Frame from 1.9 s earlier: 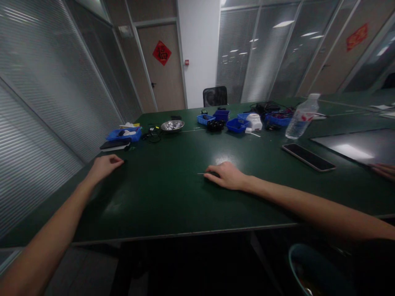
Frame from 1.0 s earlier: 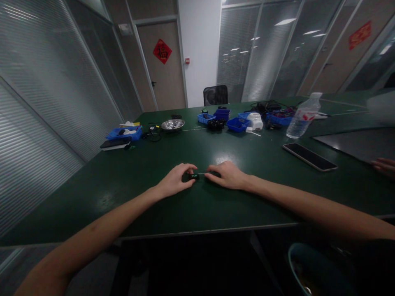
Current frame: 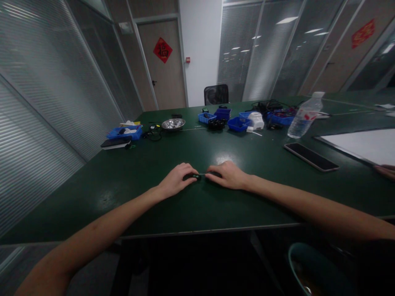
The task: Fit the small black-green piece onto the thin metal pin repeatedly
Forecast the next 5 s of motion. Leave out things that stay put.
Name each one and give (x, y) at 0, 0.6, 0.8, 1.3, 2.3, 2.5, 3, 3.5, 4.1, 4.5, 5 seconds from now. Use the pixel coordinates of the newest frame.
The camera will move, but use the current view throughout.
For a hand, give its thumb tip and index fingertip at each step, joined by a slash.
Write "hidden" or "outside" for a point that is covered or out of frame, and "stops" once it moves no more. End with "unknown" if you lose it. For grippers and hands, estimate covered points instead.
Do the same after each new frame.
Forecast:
left hand: (197, 180)/(199, 177) (195, 177)/(197, 175) (195, 177)/(197, 175) (197, 178)/(198, 177) (202, 182)/(201, 179) (205, 183)/(203, 181) (205, 187)/(203, 182) (206, 190)/(205, 181) (205, 190)/(204, 182) stops

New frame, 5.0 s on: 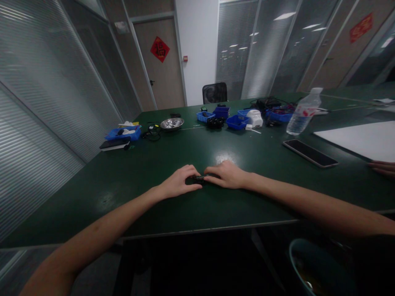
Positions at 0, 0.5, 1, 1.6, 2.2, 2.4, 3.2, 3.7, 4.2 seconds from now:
small black-green piece: (199, 179) (198, 178) (193, 175) (193, 175) (193, 175) (194, 175) (105, 160) (91, 165) (91, 166)
thin metal pin tool with black handle: (212, 175) (212, 174) (215, 167) stops
left hand: (202, 188)/(201, 181) (198, 184)/(197, 180) (195, 179)/(194, 176) (195, 179)/(194, 176) (195, 179)/(194, 176) (195, 179)/(194, 176) (107, 161)/(107, 161) (93, 165)/(91, 164) (89, 166)/(93, 168)
right hand: (206, 180)/(205, 177) (206, 178)/(206, 175) (209, 169)/(210, 166) stops

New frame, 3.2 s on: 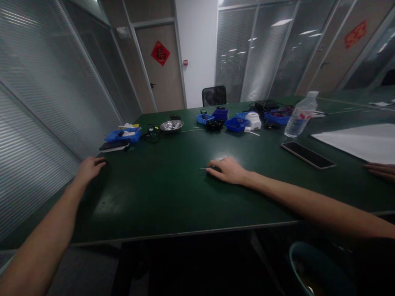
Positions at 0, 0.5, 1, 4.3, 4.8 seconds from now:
small black-green piece: (104, 161) (90, 167) stops
left hand: (106, 163)/(106, 163) (92, 167)/(90, 165) (88, 168)/(92, 169) (90, 166)/(88, 167) (90, 166)/(88, 168)

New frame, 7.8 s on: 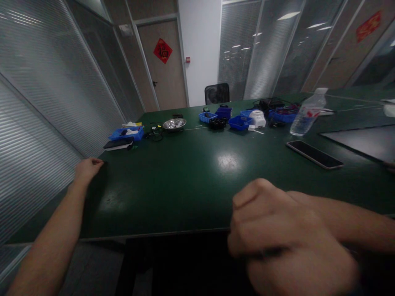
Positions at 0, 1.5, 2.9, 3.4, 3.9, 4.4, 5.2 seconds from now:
small black-green piece: (104, 163) (199, 181) stops
thin metal pin tool with black handle: (265, 253) (216, 177) (214, 180) stops
left hand: (104, 163)/(102, 164) (198, 185)/(202, 174) (199, 185)/(202, 174) (202, 187)/(205, 176) (203, 188)/(206, 175) (204, 190)/(208, 176) (201, 186)/(204, 173)
right hand: outside/(249, 293) (212, 182)/(213, 177) (210, 185)/(204, 179) (207, 185)/(203, 182) (207, 186)/(203, 182) (206, 187)/(203, 183) (207, 183)/(203, 180)

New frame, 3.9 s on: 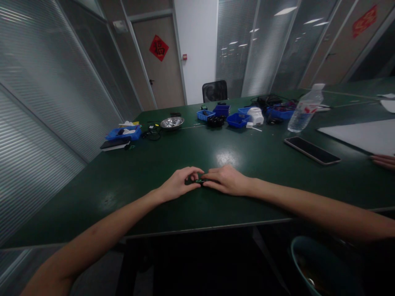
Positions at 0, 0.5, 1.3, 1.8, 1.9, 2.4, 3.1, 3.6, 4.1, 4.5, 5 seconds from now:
thin metal pin tool with black handle: (211, 180) (211, 180) (211, 178) (214, 171) (214, 170) (214, 166) stops
left hand: (201, 187)/(204, 174) (203, 189)/(206, 175) (199, 185)/(202, 171) (199, 184)/(201, 170) (198, 185)/(200, 169) (198, 185)/(198, 167) (198, 185)/(202, 173) (198, 185)/(198, 172) (198, 185)/(196, 175) (198, 185)/(199, 174) (198, 185)/(200, 173)
right hand: (205, 185)/(202, 181) (205, 186)/(201, 182) (205, 181)/(202, 179) (207, 172)/(206, 172) (208, 171)/(207, 171) (211, 169)/(208, 164) stops

